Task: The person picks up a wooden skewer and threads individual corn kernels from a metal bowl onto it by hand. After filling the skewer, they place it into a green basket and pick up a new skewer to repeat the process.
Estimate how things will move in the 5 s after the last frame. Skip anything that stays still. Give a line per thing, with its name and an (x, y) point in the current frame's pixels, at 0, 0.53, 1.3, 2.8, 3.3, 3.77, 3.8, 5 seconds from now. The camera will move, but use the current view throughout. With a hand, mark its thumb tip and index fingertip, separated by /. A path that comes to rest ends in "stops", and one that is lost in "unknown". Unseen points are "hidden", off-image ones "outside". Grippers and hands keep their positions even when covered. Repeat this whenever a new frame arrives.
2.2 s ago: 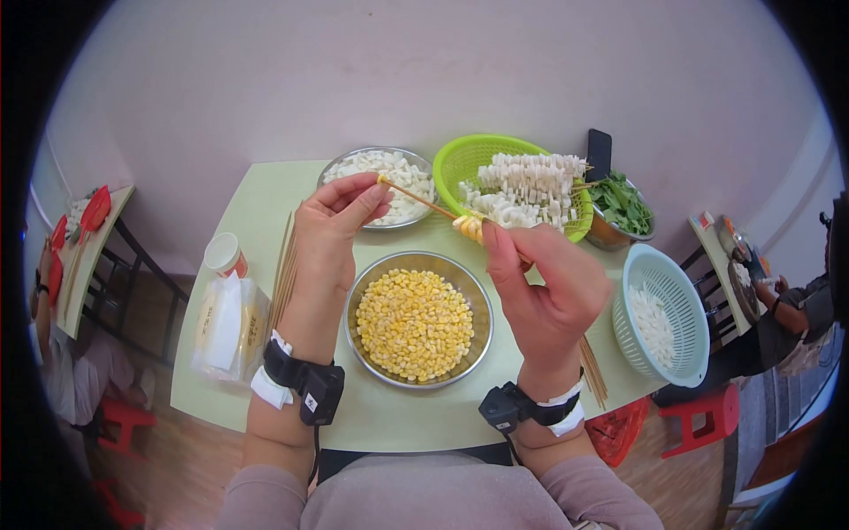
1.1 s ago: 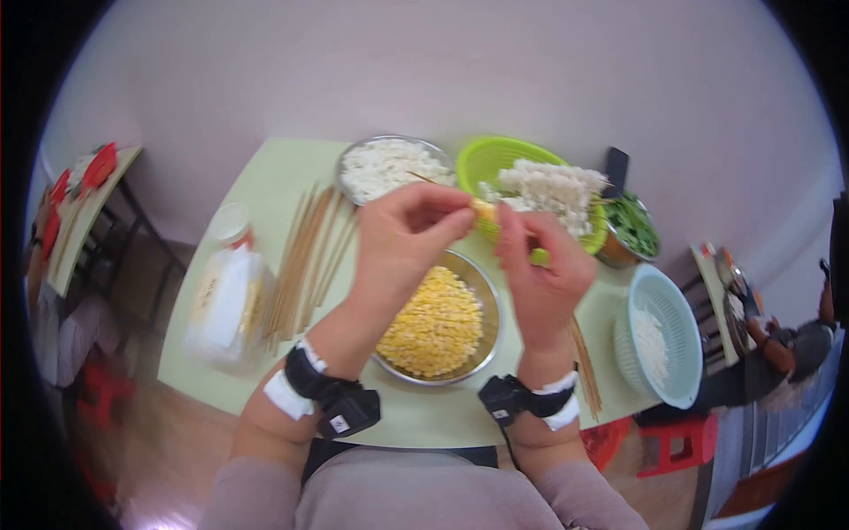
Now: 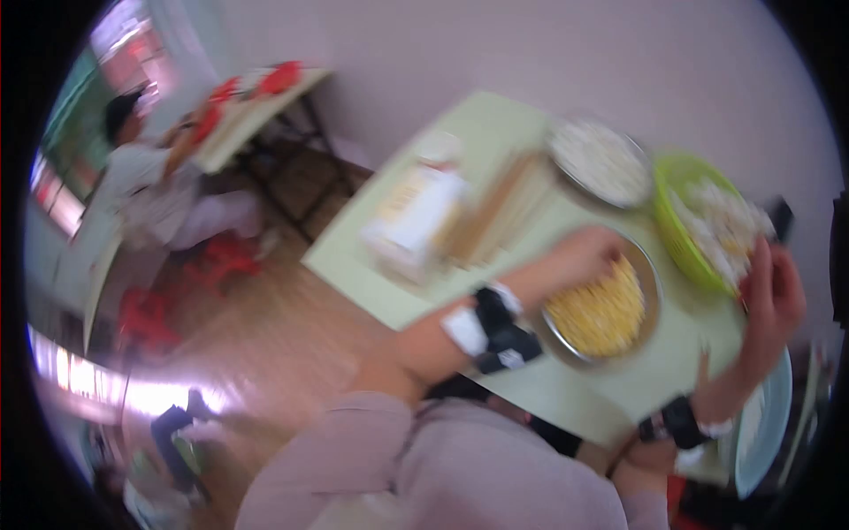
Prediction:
wooden skewer with corn kernels: (736, 249) (703, 235) (706, 239) (733, 258) (729, 261) (718, 266) (716, 265) (691, 255)
corn kernel: hidden (612, 229) (606, 221) (605, 229) (605, 235) (608, 247) (608, 247) (590, 196)
left hand: (610, 274)/(613, 262) (608, 229)/(615, 223) (603, 220)/(611, 214) (601, 227)/(609, 222) (601, 232)/(609, 227) (605, 246)/(611, 241) (604, 245)/(611, 240) (582, 196)/(592, 191)
right hand: (761, 248)/(756, 253) (731, 231)/(730, 239) (733, 233)/(732, 238) (760, 249)/(756, 249) (750, 249)/(749, 253) (740, 253)/(736, 268) (735, 251)/(733, 267) (724, 282)/(717, 287)

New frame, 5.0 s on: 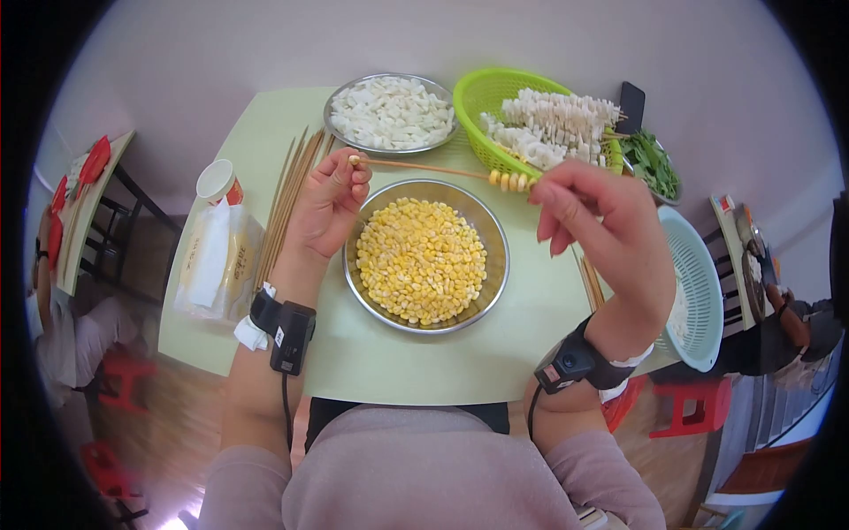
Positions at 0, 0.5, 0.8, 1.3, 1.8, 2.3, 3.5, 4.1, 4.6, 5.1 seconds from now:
wooden skewer with corn kernels: (484, 176) (439, 186) (422, 180) (407, 183) (401, 181) (497, 136) (489, 153) (483, 158) stops
corn kernel: (354, 160) (326, 142) (339, 146) (371, 163) (396, 177) hidden hidden hidden hidden hidden
left hand: (343, 165)/(356, 154) (315, 151)/(327, 138) (329, 154)/(340, 144) (363, 168)/(372, 160) (382, 177)/(391, 167) (410, 214)/(411, 200) (388, 183)/(390, 178) (384, 177)/(388, 169) stops
right hand: (545, 192)/(540, 200) (500, 218)/(498, 234) (480, 211)/(480, 220) (446, 206)/(460, 227) (430, 199)/(445, 212) (547, 143)/(549, 143) (540, 141)/(542, 149) (527, 144)/(531, 152) stops

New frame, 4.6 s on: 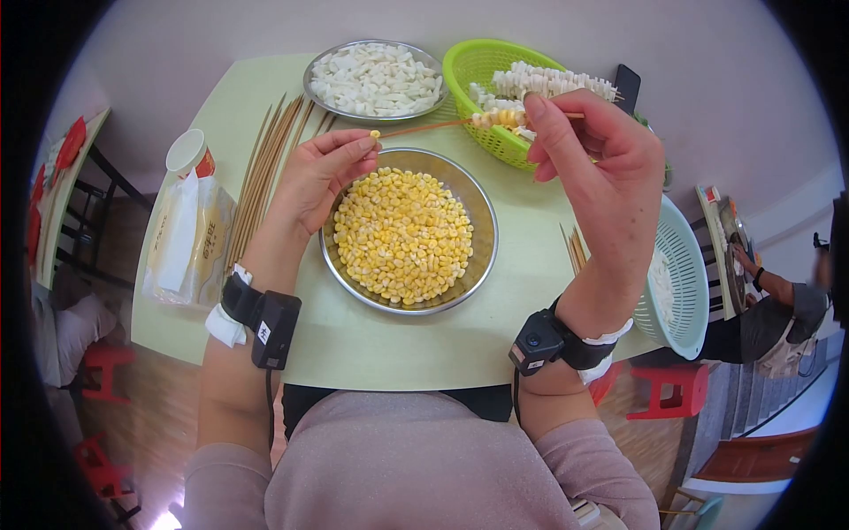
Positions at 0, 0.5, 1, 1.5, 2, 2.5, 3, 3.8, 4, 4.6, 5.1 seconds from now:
wooden skewer with corn kernels: (482, 121) (480, 120) (480, 118) (476, 119) (449, 122) (427, 115) (422, 121) (380, 123) (382, 125) (515, 122) (473, 144)
corn kernel: (375, 134) (374, 133) (372, 132) (372, 130) (370, 127) (336, 110) (338, 110) (376, 121) (379, 123) hidden hidden
left hand: (364, 141)/(369, 135) (363, 140)/(367, 135) (360, 139)/(366, 134) (360, 138)/(367, 134) (359, 136)/(362, 131) (323, 117)/(333, 110) (320, 117)/(330, 109) (364, 132)/(368, 125) (365, 133)/(370, 127) (398, 186)/(397, 174) (392, 208)/(395, 200)
right hand: (537, 106)/(540, 118) (540, 105)/(538, 118) (541, 105)/(539, 118) (535, 107)/(534, 118) (490, 117)/(498, 126) (480, 125)/(488, 130) (470, 130)/(481, 155) (419, 140)/(434, 149) (418, 140)/(434, 149) (542, 102)/(545, 119) (495, 123)/(507, 128)

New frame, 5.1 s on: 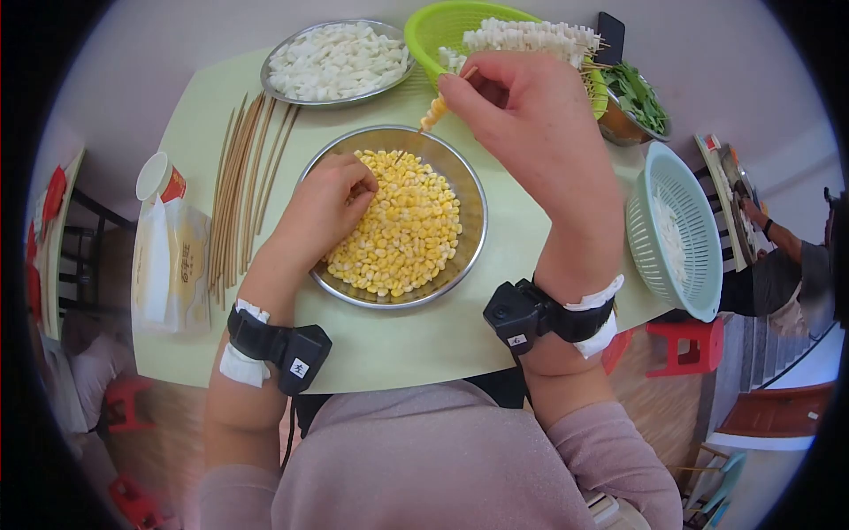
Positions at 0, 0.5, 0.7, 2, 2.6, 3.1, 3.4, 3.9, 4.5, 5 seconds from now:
wooden skewer with corn kernels: (434, 114) (426, 99) (430, 102) (453, 90) (462, 88) (456, 131) (456, 139) outside outside outside
corn kernel: hidden hidden hidden (372, 144) (346, 127) (339, 123) (335, 123) outside outside outside
left hand: (366, 195)/(368, 186) (366, 192)/(369, 184) (361, 188)/(366, 179) (355, 153)/(353, 143) (339, 138)/(345, 120) (328, 135)/(333, 116) (326, 130)/(332, 115) (235, 9)/outside (161, 22)/outside outside
right hand: (456, 85)/(474, 89) (452, 67)/(471, 72) (451, 70)/(470, 74) (486, 60)/(492, 75) (545, 68)/(536, 82) (521, 132)/(509, 145) (523, 141)/(509, 157) (636, 69)/(598, 86) (549, 35)/(529, 46) (507, 52)/(498, 46)

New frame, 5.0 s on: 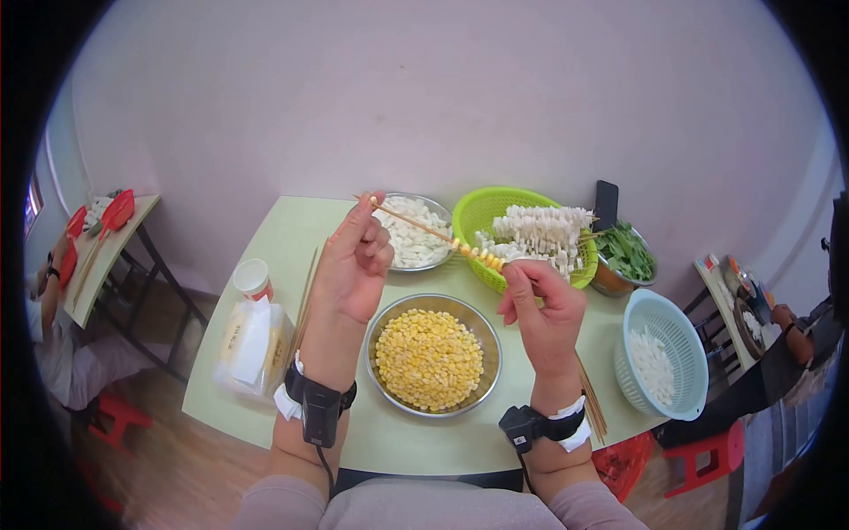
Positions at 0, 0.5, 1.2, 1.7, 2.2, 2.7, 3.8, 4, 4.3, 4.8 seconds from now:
wooden skewer with corn kernels: (458, 245) (457, 244) (498, 230) (518, 245) (516, 253) (508, 255) (489, 261) (487, 258) (485, 257) (510, 253)
corn kernel: (373, 200) (439, 229) hidden hidden hidden hidden hidden hidden hidden hidden
corn kernel: hidden hidden (425, 245) (409, 219) (399, 213) (395, 210) (459, 248) (469, 252) (472, 254) hidden
left hand: (362, 201)/(379, 198) (431, 229)/(446, 226) (420, 236)/(429, 217) (401, 224)/(405, 209) (390, 219)/(392, 204) (385, 217)/(394, 198) (450, 260)/(456, 233) (452, 255)/(460, 236) (457, 252)/(465, 239) (471, 260)/(474, 235)
right hand: (506, 278)/(503, 273) (496, 278)/(498, 272) (541, 261)/(536, 261) (583, 270)/(575, 275) (584, 276)/(577, 285) (575, 279)/(571, 284) (536, 278)/(530, 283) (537, 274)/(528, 279) (536, 272)/(526, 284) (563, 264)/(554, 279)

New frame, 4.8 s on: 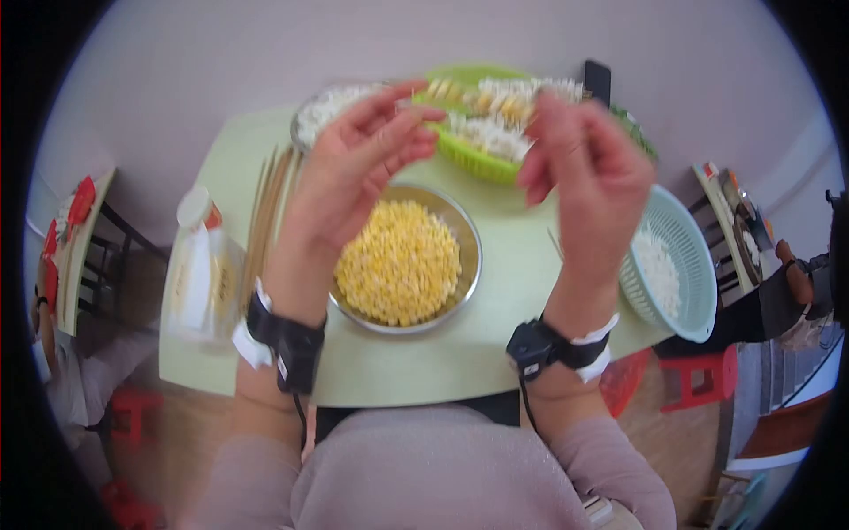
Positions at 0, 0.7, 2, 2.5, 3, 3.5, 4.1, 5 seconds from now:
wooden skewer with corn kernels: (462, 95) (605, 103) (474, 88) (450, 95) (447, 90) (449, 84) (433, 93) (403, 106)
corn kernel: hidden hidden (324, 87) (320, 77) (318, 74) (320, 72) (312, 70) (326, 76)
left hand: (410, 118)/(418, 91) (396, 223)/(406, 217) (306, 87)/(317, 79) (303, 83)/(316, 69) (304, 83)/(312, 67) (312, 84)/(314, 66) (307, 83)/(307, 67) (321, 87)/(321, 73)
right hand: (548, 108)/(536, 133) (648, 114)/(620, 120) (585, 112)/(567, 134) (559, 116)/(547, 136) (555, 113)/(542, 136) (562, 112)/(543, 136) (529, 122)/(525, 138) (470, 137)/(473, 149)

